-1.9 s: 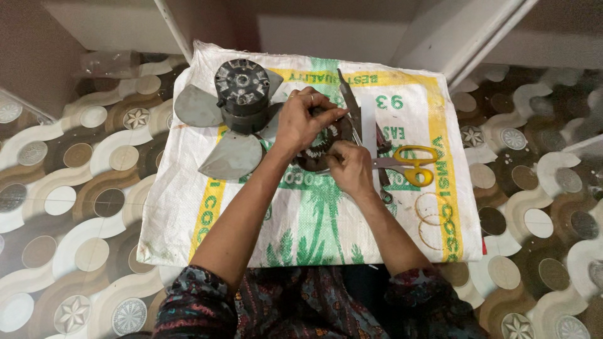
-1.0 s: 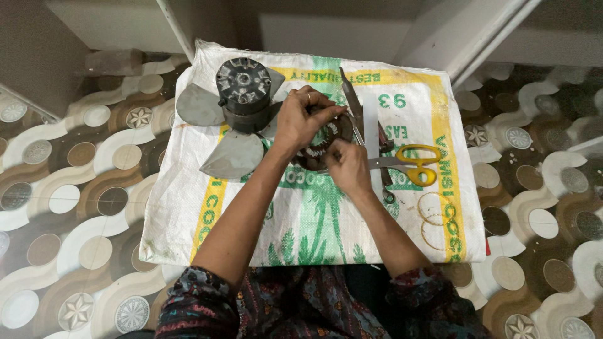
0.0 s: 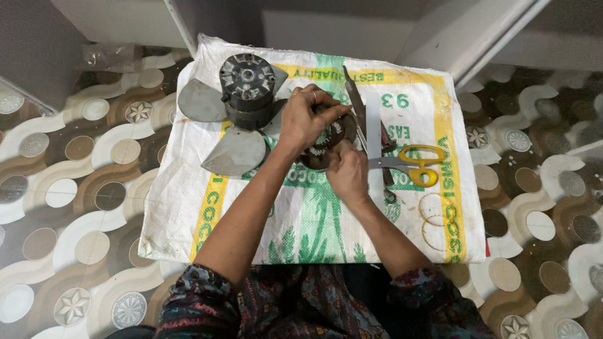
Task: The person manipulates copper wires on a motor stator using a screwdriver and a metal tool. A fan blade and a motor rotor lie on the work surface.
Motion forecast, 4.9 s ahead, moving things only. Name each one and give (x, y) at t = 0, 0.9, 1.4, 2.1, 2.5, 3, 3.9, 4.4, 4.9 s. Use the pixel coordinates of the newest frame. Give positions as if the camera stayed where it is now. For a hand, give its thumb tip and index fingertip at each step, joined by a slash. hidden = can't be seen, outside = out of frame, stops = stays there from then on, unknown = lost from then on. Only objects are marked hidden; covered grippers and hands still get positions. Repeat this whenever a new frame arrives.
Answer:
right hand: (337, 154)/(335, 155) (336, 157)/(332, 157) (325, 158)/(329, 152) (328, 157)/(330, 157) (327, 155)/(326, 158) (332, 154)/(334, 151) (334, 155)/(337, 153) (337, 152)/(345, 148) (330, 163)/(330, 143)

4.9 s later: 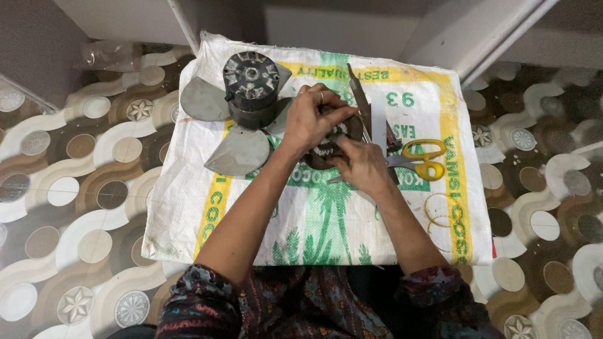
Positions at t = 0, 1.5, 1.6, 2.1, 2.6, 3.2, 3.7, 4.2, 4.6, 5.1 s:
round brown motor stator: (331, 138) (316, 123) (317, 123) (307, 128) (319, 127) stops
thin metal rod tool: hidden hidden hidden hidden (365, 130) (341, 156) (337, 150) (333, 146) hidden hidden
left hand: (354, 114)/(343, 107) (331, 96)/(320, 86) (329, 94)/(318, 83) (314, 100)/(302, 91) (330, 102)/(322, 80) (339, 101)/(331, 89) (340, 102)/(332, 89) (340, 102)/(332, 90) (341, 104)/(333, 90) (343, 109)/(335, 93)
right hand: (335, 161)/(335, 141) (357, 132)/(356, 124) (360, 136)/(361, 125) (334, 143)/(332, 128) (364, 140)/(364, 132) (353, 171)/(350, 165) (342, 160)/(345, 152) (347, 160)/(341, 154) (342, 158)/(335, 139) (342, 156)/(336, 150)

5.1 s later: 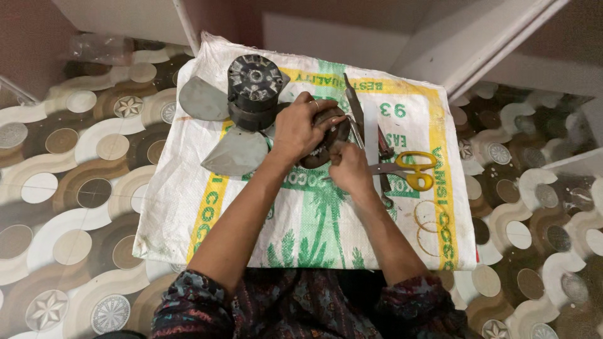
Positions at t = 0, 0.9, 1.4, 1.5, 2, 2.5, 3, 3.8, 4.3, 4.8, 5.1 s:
left hand: (342, 120)/(334, 104) (343, 116)/(334, 104) (342, 118)/(333, 106) (343, 119)/(335, 106) (342, 120)/(334, 105) (334, 116)/(328, 102) (326, 121)/(310, 97) (355, 121)/(335, 105) (350, 119)/(332, 101) stops
right hand: (337, 164)/(332, 159) (336, 166)/(333, 162) (336, 163)/(331, 154) (336, 161)/(333, 158) (334, 156)/(333, 154) (349, 164)/(347, 168) (329, 159)/(332, 154) stops

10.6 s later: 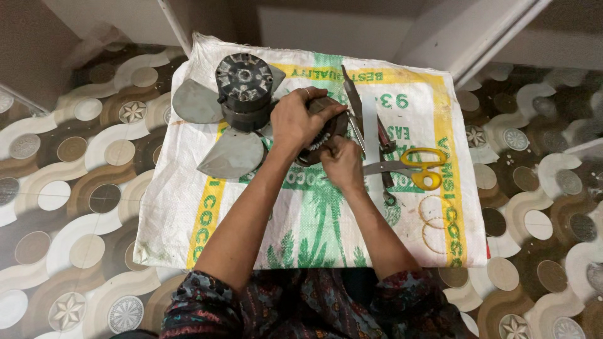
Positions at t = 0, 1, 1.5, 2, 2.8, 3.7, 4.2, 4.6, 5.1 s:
round brown motor stator: (318, 132) (321, 133) (321, 133) (320, 132) (317, 126) (305, 126) (303, 129) (301, 131) (299, 126)
small white insulation paper piece: hidden hidden hidden hidden hidden hidden hidden (345, 140) (337, 150)
left hand: (343, 108)/(324, 96) (346, 112)/(327, 97) (346, 115)/(329, 97) (345, 117)/(323, 91) (332, 111)/(305, 105) (289, 95)/(279, 100) (284, 100)/(269, 111) (293, 103)/(282, 108) (333, 155)/(333, 151)
right hand: (327, 152)/(329, 155) (330, 153)/(329, 135) (338, 152)/(327, 142) (332, 153)/(324, 140) (349, 131)/(350, 125) (336, 156)/(343, 140) (338, 156)/(343, 143) (343, 139)/(350, 139) (341, 148)/(341, 144)

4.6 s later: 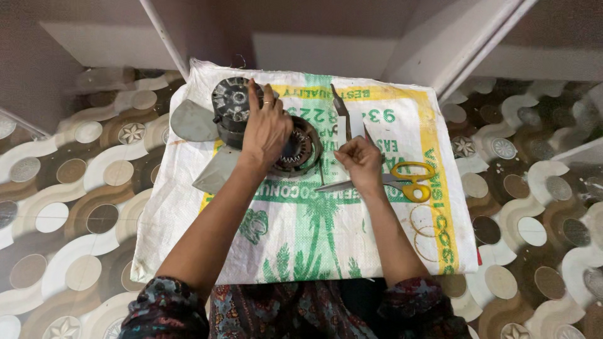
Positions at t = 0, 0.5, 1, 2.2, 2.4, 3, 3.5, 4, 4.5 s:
small white insulation paper piece: (336, 153) (328, 163) (326, 166) (327, 169) (326, 168) (324, 171) (329, 165) (332, 162) (322, 170)
left hand: (284, 120)/(273, 125) (324, 168)/(324, 164) (322, 168)/(324, 165) (329, 167)/(331, 169) (329, 165)/(330, 169) (321, 177)/(318, 171) (325, 166)/(326, 164) (328, 156)/(330, 159) (324, 160)/(324, 161)
right hand: (335, 152)/(341, 152) (332, 160)/(332, 157) (330, 165)/(329, 161) (331, 165)/(332, 163) (331, 164)/(331, 163) (331, 168)/(330, 167) (334, 158)/(332, 158) (337, 156)/(334, 157) (329, 169)/(329, 168)

